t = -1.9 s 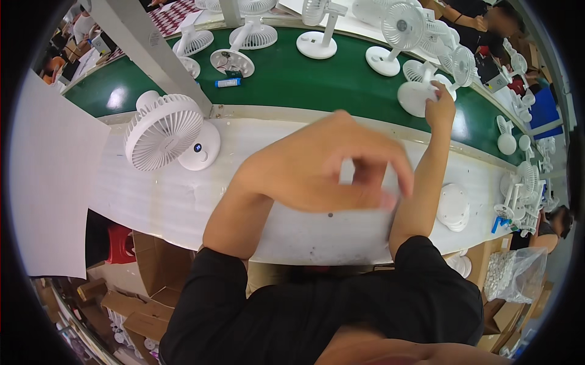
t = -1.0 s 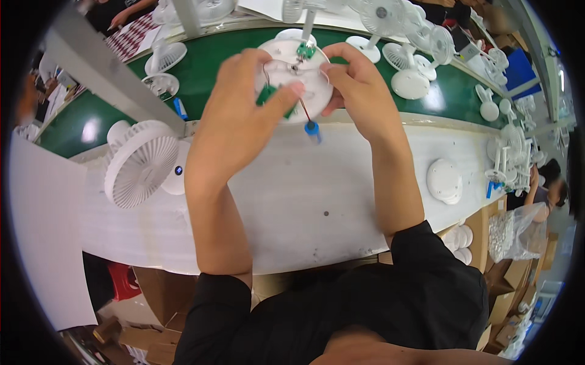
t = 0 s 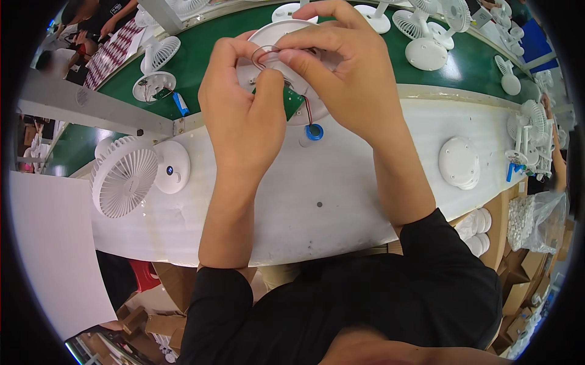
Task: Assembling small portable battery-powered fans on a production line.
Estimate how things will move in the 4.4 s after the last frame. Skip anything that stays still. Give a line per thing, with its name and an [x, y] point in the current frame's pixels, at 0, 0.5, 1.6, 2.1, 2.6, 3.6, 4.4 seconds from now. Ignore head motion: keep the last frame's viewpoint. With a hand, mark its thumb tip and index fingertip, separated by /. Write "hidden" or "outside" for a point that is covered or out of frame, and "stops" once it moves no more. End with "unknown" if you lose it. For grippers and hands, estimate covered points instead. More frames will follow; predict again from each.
white portable fan: [291, 71] [310, 69] [240, 44] [148, 92] [132, 160] [299, 35] [347, 82]
left hand: [269, 73]/[265, 60] [272, 74]/[274, 56] [246, 54]/[242, 45] [254, 61]/[246, 53] [254, 64]/[250, 47] [241, 65]/[232, 48] [229, 53]/[233, 46]
right hand: [296, 53]/[290, 40] [302, 58]/[284, 48] [341, 33]/[329, 40] [335, 10]/outside [309, 38]/[309, 20] [315, 46]/[297, 25] [475, 91]/[476, 94]

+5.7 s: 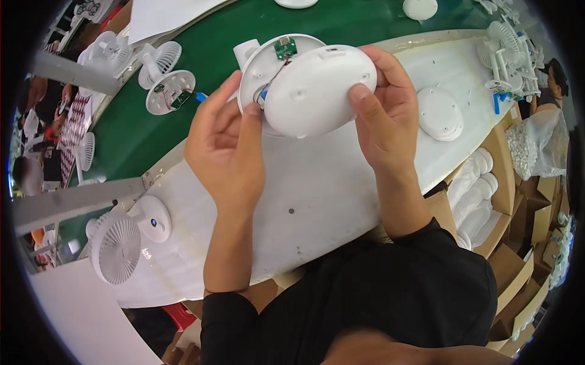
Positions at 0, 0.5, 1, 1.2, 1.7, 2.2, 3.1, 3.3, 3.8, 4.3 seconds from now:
white portable fan: [274, 78] [287, 85] [293, 101] [292, 105] [301, 123] [244, 98] [234, 86] [231, 88] [236, 82] [292, 76]
white oval base cover: [320, 91] [315, 69] [311, 86] [310, 90] [295, 155] [162, 253] [164, 225] [164, 235] [161, 231] [160, 246]
left hand: [255, 112]/[238, 78] [275, 113]/[254, 76] [294, 120]/[266, 88] [299, 124]/[267, 93] [204, 99]/[249, 101] [106, 263]/[139, 218] [83, 269]/[119, 227] [81, 277]/[108, 223] [81, 274]/[132, 239] [80, 268]/[106, 213]
right hand: [347, 93]/[355, 51] [333, 86]/[339, 46] [324, 116]/[327, 63] [321, 124]/[320, 73] [312, 175]/[319, 135] [194, 225]/[156, 162] [185, 228]/[140, 159] [188, 241]/[130, 162] [189, 243]/[138, 148] [219, 271]/[114, 146]

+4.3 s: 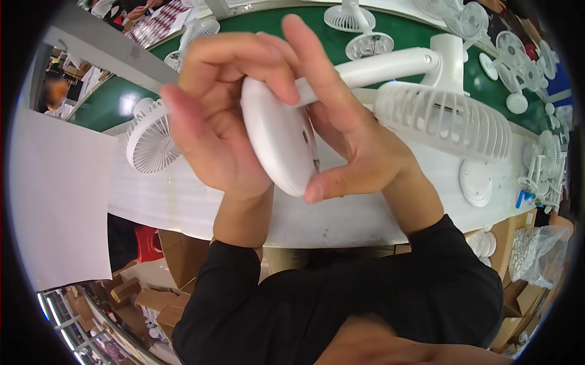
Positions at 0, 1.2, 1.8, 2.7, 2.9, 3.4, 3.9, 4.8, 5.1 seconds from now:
white portable fan: [375, 91] [434, 67] [480, 79] stops
white portable fan: hidden [472, 84] [476, 94] [222, 289] [177, 294] [123, 218] hidden hidden hidden
white portable fan: [361, 32] [361, 32] [361, 32] [393, 25] [401, 20] [409, 28] [435, 76] [404, 73] [398, 81]
white oval base cover: [267, 139] [427, 80] [479, 86] stops
left hand: [153, 94]/[271, 65] [272, 63]/[282, 57] [319, 89]/[332, 85] [248, 292]/[238, 266] [192, 310]/[180, 296] [136, 228]/[126, 221] [111, 196]/[107, 193] [108, 169]/[97, 176] [116, 167]/[108, 164]
right hand: [301, 195]/[272, 34] [439, 95]/[435, 72] [486, 102]/[483, 88] [390, 18]/outside [399, 27]/[415, 13] [415, 33]/[422, 20] [440, 82]/[445, 69] [432, 80]/[430, 77] [420, 86]/[424, 80]

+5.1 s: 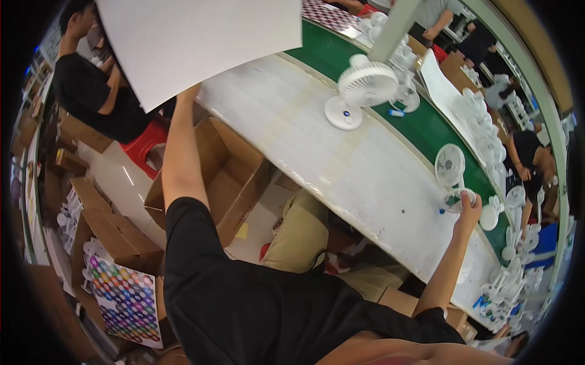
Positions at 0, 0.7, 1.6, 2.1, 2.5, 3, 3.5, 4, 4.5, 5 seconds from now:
white portable fan: [454, 184] [444, 161] [469, 146] [470, 147] [462, 142] [467, 150] [461, 143] [451, 139] [470, 154] [479, 168]
white oval base cover: [458, 254] [458, 254] [458, 254] [458, 254] [458, 254] [458, 254] [458, 254] [458, 254] [457, 239] [475, 187]
left hand: [197, 69]/[192, 59] [389, 172]/[393, 146] [451, 135]/[454, 128] [450, 140]/[456, 133] [441, 128]/[448, 124] [441, 141]/[448, 138] [438, 135]/[450, 130] [439, 120]/[440, 117] [448, 137]/[455, 132] [452, 164]/[465, 152]
right hand: [465, 193]/[466, 192] [444, 150]/[447, 151] [458, 138]/[457, 131] [454, 139]/[455, 133] [454, 173]/[462, 166] [462, 170]/[460, 159] [452, 150]/[452, 148] [470, 210]/[473, 211] [454, 247]/[467, 247] [475, 194]/[484, 187]

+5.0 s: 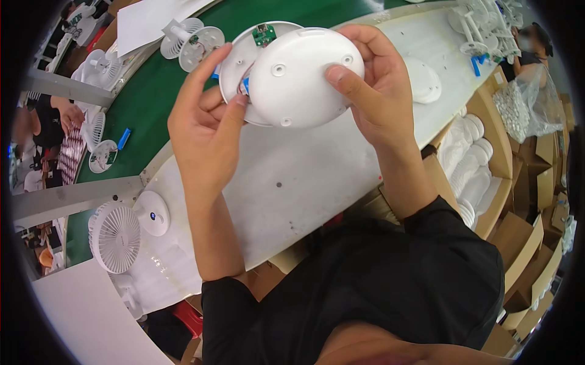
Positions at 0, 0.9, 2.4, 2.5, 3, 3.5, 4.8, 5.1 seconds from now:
white portable fan: [256, 68] [271, 80] [123, 201] [117, 194] [119, 189] [122, 187] [109, 206] [127, 164]
white oval base cover: [306, 78] [284, 93] [127, 236] [128, 232] [133, 244] [137, 231] [120, 246] [141, 233]
left hand: [242, 103]/[229, 57] [265, 140]/[231, 92] [77, 258]/[94, 214] [78, 268]/[91, 219] [75, 248]/[84, 210] [86, 261]/[114, 223] [70, 232]/[90, 196] [89, 243]/[122, 216]
right hand: [326, 74]/[327, 30] [306, 91]/[311, 38] [154, 223]/[117, 177] [143, 212]/[120, 173] [160, 235]/[107, 183] [162, 224]/[125, 168] [183, 235]/[98, 164] [187, 236]/[96, 170]

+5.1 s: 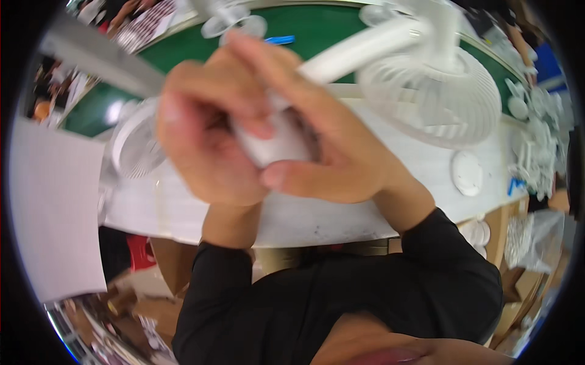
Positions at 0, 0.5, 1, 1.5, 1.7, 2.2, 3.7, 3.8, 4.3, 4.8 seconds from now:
white portable fan: [352, 78] [441, 33] [474, 77] stops
white portable fan: [381, 15] [381, 15] [403, 41] [271, 37] [212, 56] [159, 61] stops
white portable fan: [233, 23] [233, 23] [233, 23] [233, 23] [233, 23] [254, 45] [294, 39] [304, 38] [287, 16] [294, 15]
white oval base cover: [517, 108] [447, 45] [469, 76] stops
white oval base cover: [261, 146] [449, 46] [469, 76] stops
left hand: [152, 106]/[244, 111] [173, 65]/[193, 41] [305, 124]/[323, 107] [340, 192]/[373, 161] [344, 190]/[366, 161] [268, 58]/[257, 24] [283, 48]/[285, 36] [286, 49]/[289, 39] [264, 41]/[269, 32] [264, 44]/[266, 37]
right hand: [269, 182]/[230, 44] [441, 68]/[461, 35] [426, 62]/[425, 43] [288, 47]/[290, 37] [231, 62]/[230, 51] [304, 32]/[310, 32] [303, 35]/[298, 23] [309, 35]/[306, 24] [365, 15]/[365, 7] [363, 62]/[353, 41]

